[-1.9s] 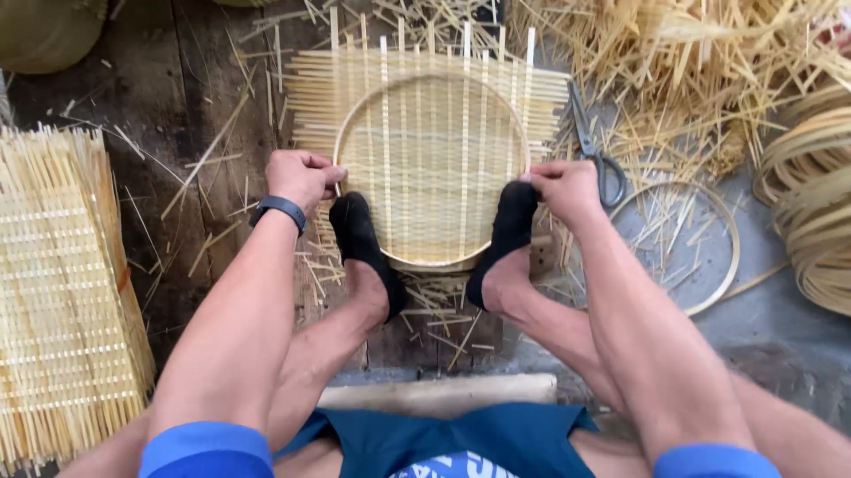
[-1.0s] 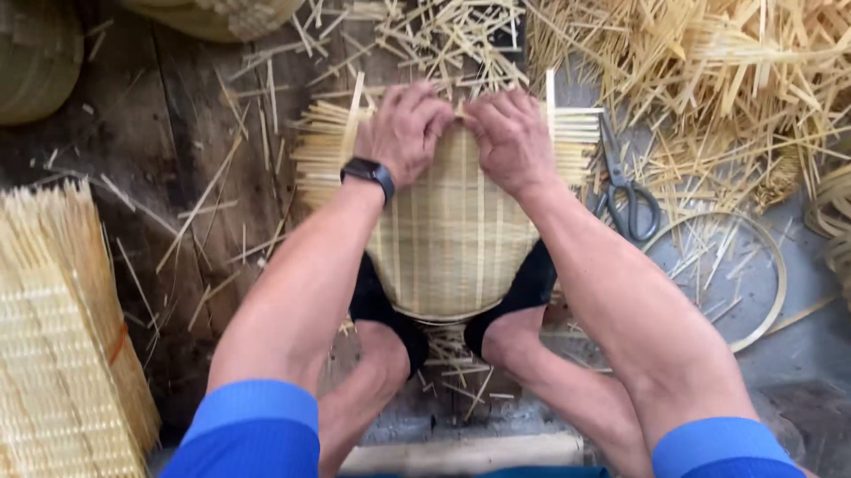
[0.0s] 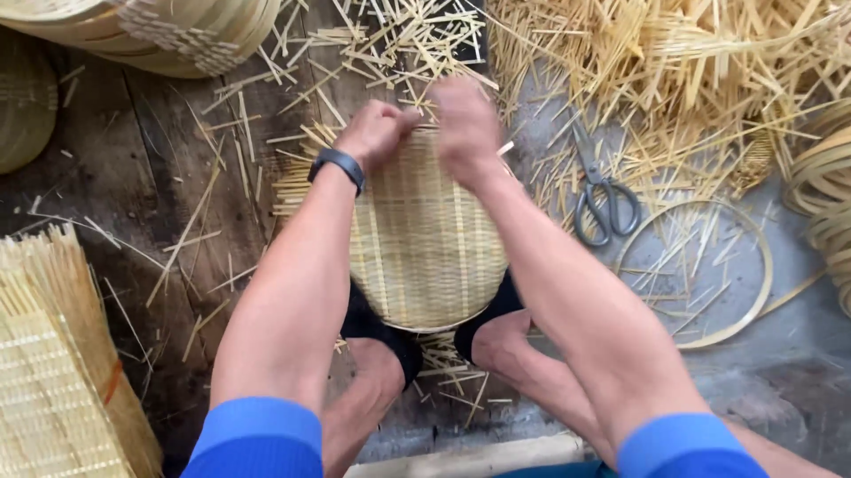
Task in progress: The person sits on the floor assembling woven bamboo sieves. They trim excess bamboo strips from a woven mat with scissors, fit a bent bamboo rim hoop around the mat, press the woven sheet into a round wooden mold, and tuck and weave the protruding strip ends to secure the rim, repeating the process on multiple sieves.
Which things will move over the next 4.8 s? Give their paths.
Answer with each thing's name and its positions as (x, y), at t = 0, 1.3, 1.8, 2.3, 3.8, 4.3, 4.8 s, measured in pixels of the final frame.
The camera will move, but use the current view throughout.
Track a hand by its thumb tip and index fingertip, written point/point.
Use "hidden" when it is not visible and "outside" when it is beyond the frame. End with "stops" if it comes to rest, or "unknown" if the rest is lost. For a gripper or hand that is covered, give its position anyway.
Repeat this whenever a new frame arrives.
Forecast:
woven bamboo mat: (428, 228) (440, 187) (439, 148) (433, 212) (424, 213) (421, 209) (424, 206)
bamboo rim hoop: (428, 228) (440, 189) (439, 156) hidden hidden hidden hidden
metal scissors: (597, 186) (597, 186) (597, 186) (597, 186) (573, 225) (530, 203) (547, 175)
left hand: (418, 122)/(408, 141) (321, 166)/(320, 166) (259, 162)/(301, 149) (311, 178)/(295, 177) (476, 223)/(442, 170) (471, 220)/(443, 168) (466, 232)/(448, 171)
right hand: (438, 104)/(432, 106) (638, 254)/(622, 243) (579, 171)/(564, 181) (549, 203)/(530, 200) (569, 263)/(566, 248) (543, 226)/(559, 222) (566, 188)/(577, 183)

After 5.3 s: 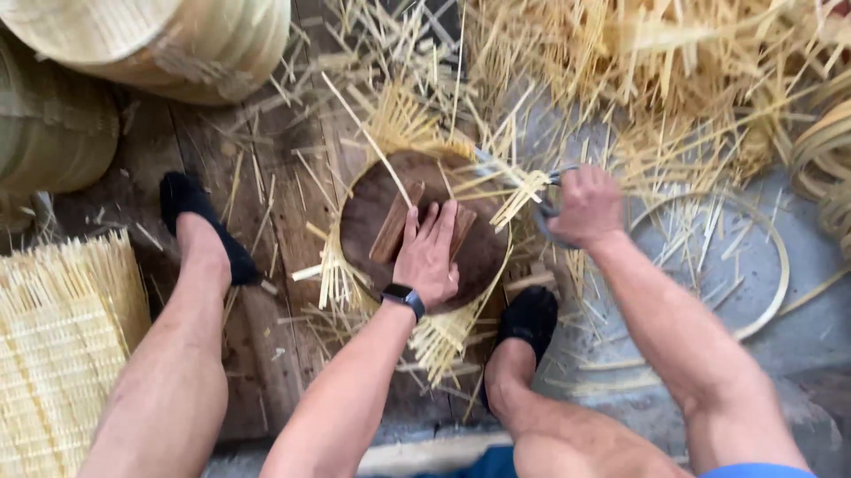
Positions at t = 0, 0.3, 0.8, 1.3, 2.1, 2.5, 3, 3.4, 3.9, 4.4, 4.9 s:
metal scissors: (532, 186) (541, 186) (535, 184) (535, 188) (521, 196) (513, 193) (521, 183) (514, 182) (523, 180) (525, 178) (530, 189)
left hand: (453, 263)/(448, 198) (437, 271)/(450, 208) (426, 293)/(459, 242) (470, 283)/(450, 262) (445, 274)/(420, 273) (474, 249)/(403, 207) (461, 276)/(419, 207) (452, 281)/(429, 209) (427, 287)/(440, 218) (414, 288)/(436, 234) (407, 285)/(440, 258)
right hand: (549, 205)/(569, 182) (549, 196)/(570, 192) (560, 198)/(565, 184) (560, 201)/(568, 190) (548, 209)/(552, 204) (528, 202)/(542, 200) (543, 200)/(558, 190) (538, 197)/(554, 190) (547, 201)/(560, 188) (563, 189)/(566, 183) (555, 199)/(566, 192)

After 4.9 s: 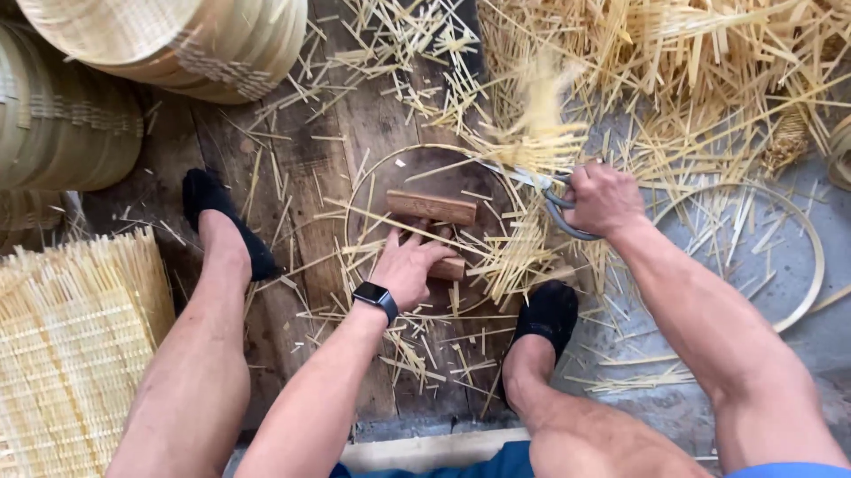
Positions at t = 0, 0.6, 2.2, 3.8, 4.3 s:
bamboo rim hoop: (431, 230) (433, 241) (462, 230) (462, 223) (433, 238)
round dark wooden mold: (431, 230) (433, 241) (464, 229) (464, 222) (435, 236)
metal scissors: (541, 182) (514, 175) (579, 193) stops
left hand: (419, 281)/(452, 253) (413, 290)/(445, 270) (457, 156)/(448, 156) (368, 245)/(355, 261) (366, 273)/(377, 280)
right hand: (569, 192)/(581, 184) (528, 196)/(562, 152) (552, 215)/(555, 205) (554, 226)/(550, 229) (522, 249)/(515, 249)

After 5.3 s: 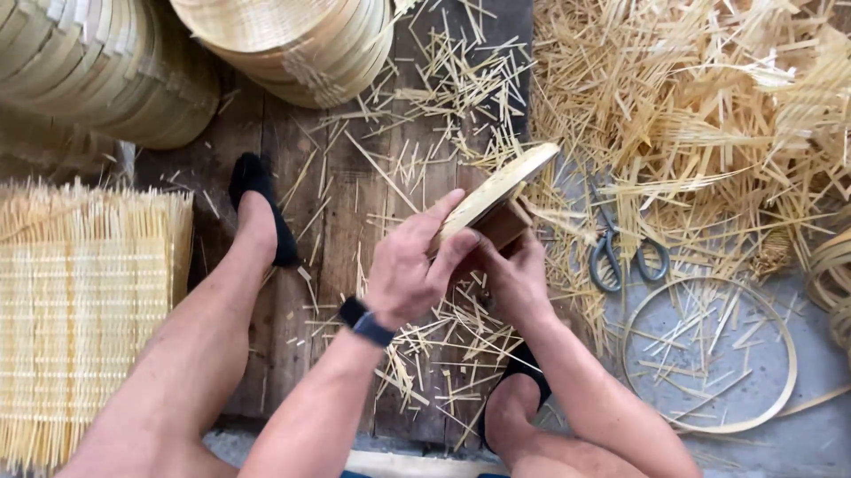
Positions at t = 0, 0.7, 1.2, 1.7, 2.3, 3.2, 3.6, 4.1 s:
woven bamboo mat: (492, 194) (396, 163) (463, 222) (466, 193) outside outside stops
bamboo rim hoop: (492, 194) (396, 163) (463, 222) (466, 193) outside outside stops
round dark wooden mold: (497, 219) (516, 259) hidden hidden (462, 207) stops
woven bamboo mat: (77, 319) (77, 319) (77, 319) (77, 319) (77, 319) (77, 319) (73, 314) (39, 139)
left hand: (474, 239)/(460, 192) (288, 100)/(287, 150) (392, 154)/(397, 166) (483, 291)/(500, 264) (280, 32)/(302, 11) (217, 247)/(150, 211) (190, 309)/(142, 313) (14, 332)/(18, 295)
right hand: (475, 234)/(485, 215) (561, 296)/(538, 283) (513, 332)/(512, 322) (509, 323)/(512, 321) (515, 322)/(514, 316) (516, 319)/(515, 313) (512, 308)/(512, 302) (517, 301)/(518, 296)

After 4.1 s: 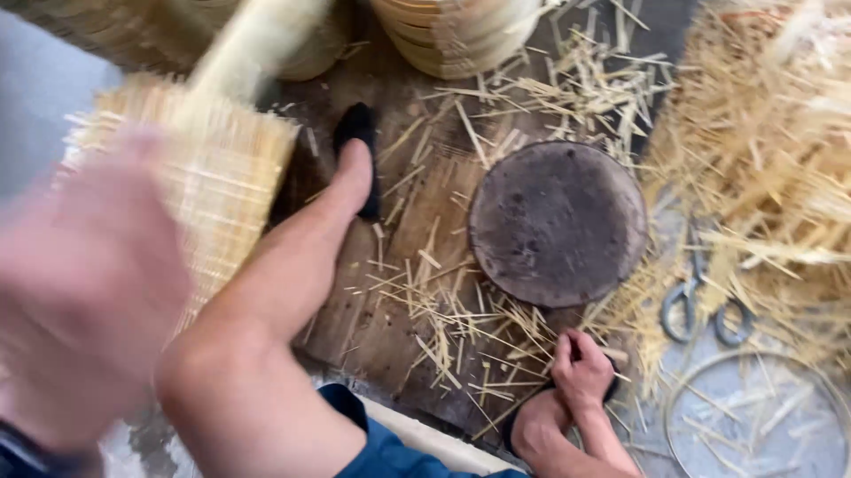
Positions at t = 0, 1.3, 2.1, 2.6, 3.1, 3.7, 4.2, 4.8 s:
woven bamboo mat: (246, 60) (542, 222) (566, 209) (572, 210) (570, 217) stops
bamboo rim hoop: (758, 432) (758, 432) hidden hidden hidden (627, 148) (607, 264) (622, 180)
left hand: (193, 225)/(194, 193) (496, 251)/(465, 205) (557, 298)/(585, 272) (581, 295)/(601, 270) (625, 159)/(654, 163) (458, 129)/(473, 153) (535, 149)/(510, 175) (460, 141)/(473, 175)
right hand: (565, 335)/(567, 331) (588, 281)/(627, 260) unknown

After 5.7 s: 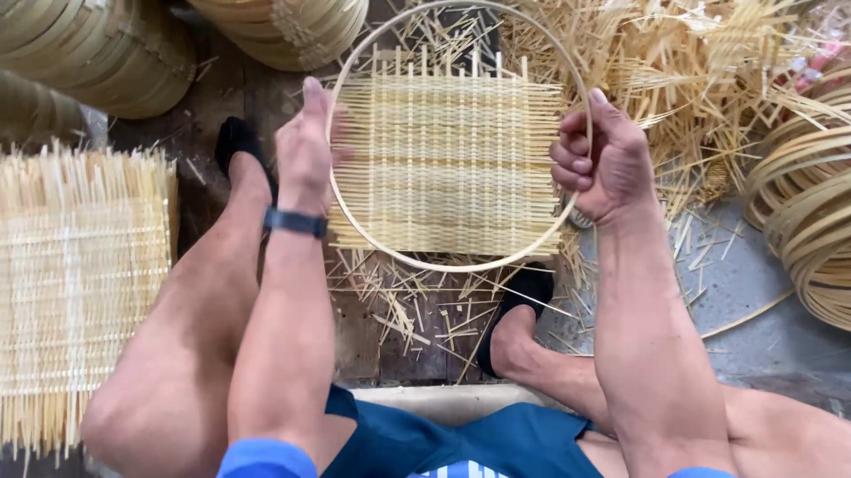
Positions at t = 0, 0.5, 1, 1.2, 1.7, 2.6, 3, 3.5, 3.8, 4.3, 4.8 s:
woven bamboo mat: (445, 162) (445, 162) (445, 162) (445, 162) (445, 162) (445, 162) (445, 162) (465, 166) (462, 161) (458, 155) (467, 169)
bamboo rim hoop: (459, 135) (455, 140) (445, 140) (447, 157) (444, 157) (449, 165) (447, 174) (467, 187) (467, 182) (462, 178) (469, 187)
left hand: (314, 79)/(345, 97) (318, 104)/(331, 133) (349, 132)/(347, 133) (367, 159)/(362, 159) (365, 173)/(360, 173) (373, 175)/(363, 177) (377, 160)/(366, 155) (457, 100)/(456, 98) (456, 100)/(453, 99) (452, 100)/(462, 91) (463, 87)/(451, 108)
right hand: (599, 91)/(577, 127) (596, 95)/(560, 129) (534, 144)/(537, 133) (528, 156)/(531, 139) (522, 155)/(526, 147) (527, 164)/(532, 161) (517, 163)/(537, 147) (444, 252)/(435, 206) (444, 231)/(435, 198) (422, 242)/(427, 195) (482, 100)/(484, 104)

